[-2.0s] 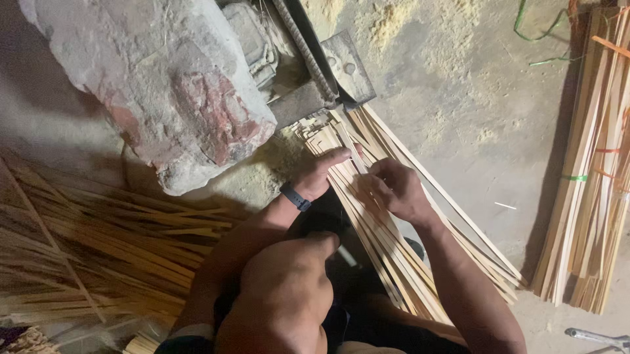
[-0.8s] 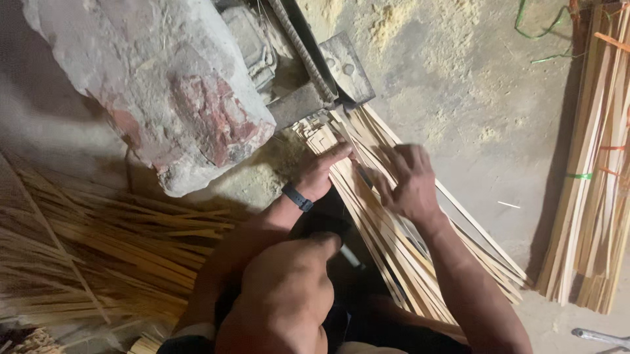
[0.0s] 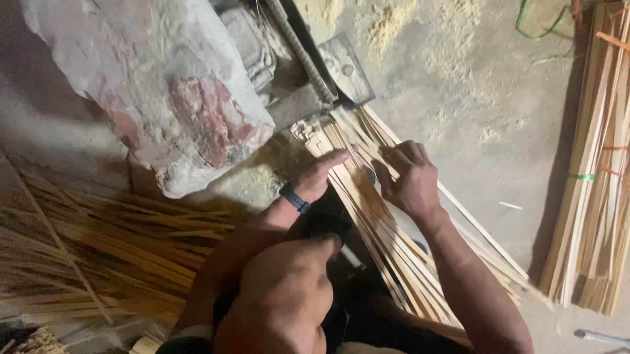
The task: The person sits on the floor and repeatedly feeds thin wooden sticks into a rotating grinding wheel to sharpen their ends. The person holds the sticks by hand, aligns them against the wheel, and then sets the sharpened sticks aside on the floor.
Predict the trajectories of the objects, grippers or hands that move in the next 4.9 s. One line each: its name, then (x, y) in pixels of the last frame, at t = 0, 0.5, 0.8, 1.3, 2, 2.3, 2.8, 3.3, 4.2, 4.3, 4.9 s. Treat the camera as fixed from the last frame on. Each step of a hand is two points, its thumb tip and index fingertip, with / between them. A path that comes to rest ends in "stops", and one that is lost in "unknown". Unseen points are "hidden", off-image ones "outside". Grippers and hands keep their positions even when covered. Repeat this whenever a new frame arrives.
thin pale wooden stick: hidden (403, 210) (409, 193) hidden hidden hidden hidden hidden hidden hidden hidden
left hand: (340, 156)/(355, 149) (338, 156)/(352, 152) (333, 163)/(345, 154) (341, 151)/(349, 146) (336, 162)/(349, 152) (331, 165)/(356, 150) (325, 164)/(342, 156) (341, 155)/(358, 148) (341, 156)/(345, 144) (340, 157)/(347, 154) (341, 162)/(352, 156)
right hand: (378, 159)/(380, 149) (374, 170)/(371, 170) (368, 139)/(367, 136) (380, 165)/(387, 148) (373, 145)/(366, 142) (371, 169)/(367, 162) (357, 124)/(355, 118) (373, 169)/(373, 172) (373, 146)/(371, 156) (363, 137)/(367, 144) (363, 182)/(361, 175)

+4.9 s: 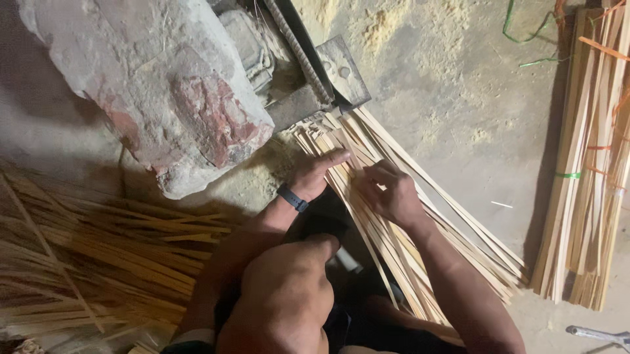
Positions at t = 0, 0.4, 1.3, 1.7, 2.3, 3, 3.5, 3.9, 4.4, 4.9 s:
left hand: (339, 162)/(350, 156) (338, 161)/(348, 154) (344, 153)/(349, 150) (333, 163)/(340, 157) (335, 161)/(345, 151) (342, 160)/(350, 151) (332, 160)/(349, 153) (333, 163)/(346, 154) (334, 150)/(346, 144) (334, 150)/(339, 149)
right hand: (363, 181)/(361, 174) (376, 155)/(374, 145) (373, 161)/(371, 161) (338, 130)/(350, 127) (348, 133)/(357, 136) (383, 147)/(380, 155) (376, 151)/(379, 146) (377, 153)/(375, 157) (367, 136)/(366, 136) (369, 134)/(369, 139)

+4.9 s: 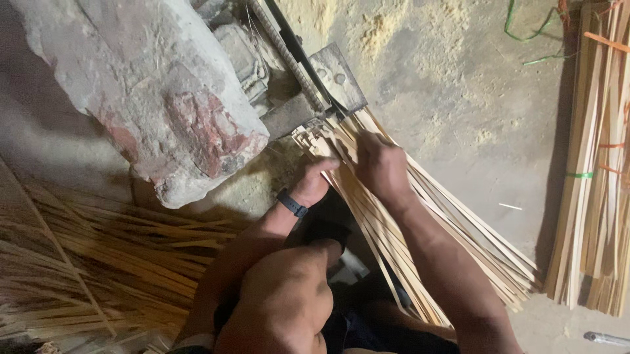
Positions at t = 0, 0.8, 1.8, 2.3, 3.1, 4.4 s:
left hand: (331, 157)/(337, 155) (331, 162)/(334, 160) (326, 171)/(328, 157) (330, 162)/(338, 158) (329, 166)/(338, 160) (329, 160)/(334, 153)
right hand: (362, 141)/(362, 145) (366, 169)/(372, 159) (363, 158)/(367, 157) (384, 167)/(382, 163) (353, 146)/(356, 147) (346, 136)/(354, 138)

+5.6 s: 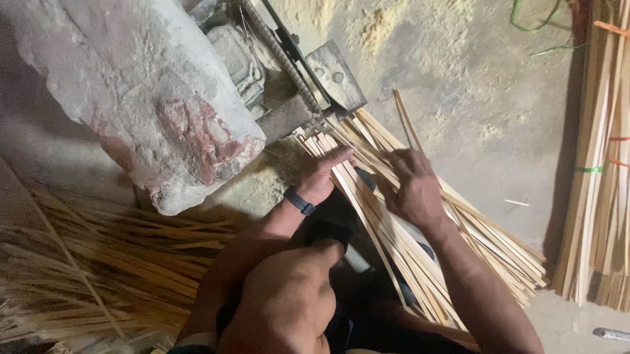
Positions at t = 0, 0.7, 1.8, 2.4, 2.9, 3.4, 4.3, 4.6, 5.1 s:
left hand: (345, 151)/(354, 151) (333, 162)/(354, 156) (339, 162)/(350, 152) (342, 156)/(347, 155) (344, 158)/(349, 154) (332, 162)/(342, 160) (335, 161)/(339, 159) (343, 159)/(347, 157) (329, 156)/(338, 151)
right hand: (379, 168)/(383, 158) (376, 154)/(374, 149) (369, 164)/(366, 165) (371, 160)/(371, 153) (368, 179)/(368, 171) (349, 136)/(352, 140) (343, 140)/(352, 142) (369, 156)/(368, 151) (345, 135)/(352, 141)

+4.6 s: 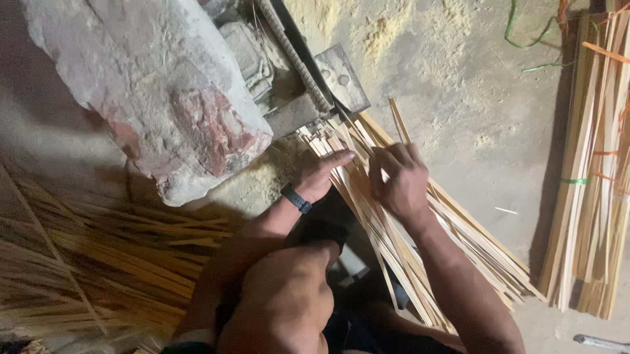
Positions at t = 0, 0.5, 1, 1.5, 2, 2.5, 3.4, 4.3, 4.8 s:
left hand: (343, 161)/(347, 159) (329, 158)/(338, 153) (346, 153)/(351, 148) (339, 154)/(344, 150) (341, 155)/(348, 144) (338, 159)/(343, 152) (342, 154)/(351, 152) (343, 153)/(350, 148) (340, 160)/(342, 156)
right hand: (372, 158)/(371, 153) (350, 137)/(356, 142) (371, 174)/(372, 169) (357, 150)/(361, 149) (377, 158)/(377, 144) (342, 145)/(354, 123) (378, 168)/(374, 168) (377, 180)/(373, 163) (357, 148)/(361, 136)

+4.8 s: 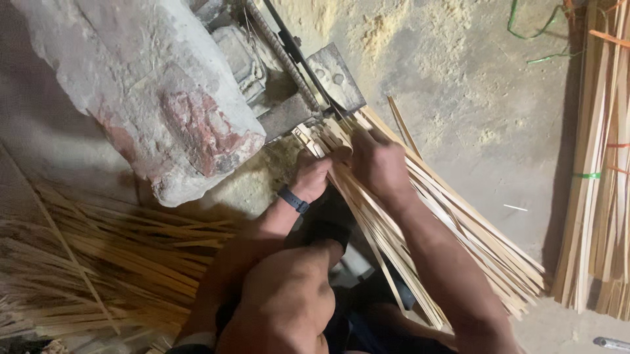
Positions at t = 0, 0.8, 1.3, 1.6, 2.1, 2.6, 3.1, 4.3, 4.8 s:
left hand: (338, 160)/(341, 155) (329, 165)/(343, 159) (335, 156)/(338, 142) (335, 157)/(340, 152) (322, 171)/(330, 165) (317, 171)/(336, 166) (331, 162)/(338, 159) (336, 154)/(336, 159) (330, 164)/(343, 160)
right hand: (352, 146)/(355, 134) (349, 130)/(347, 127) (375, 157)/(370, 165) (350, 132)/(351, 138) (388, 166)/(393, 152) (379, 159)/(382, 159) (365, 147)/(364, 145) (341, 140)/(346, 133) (363, 186)/(363, 180)

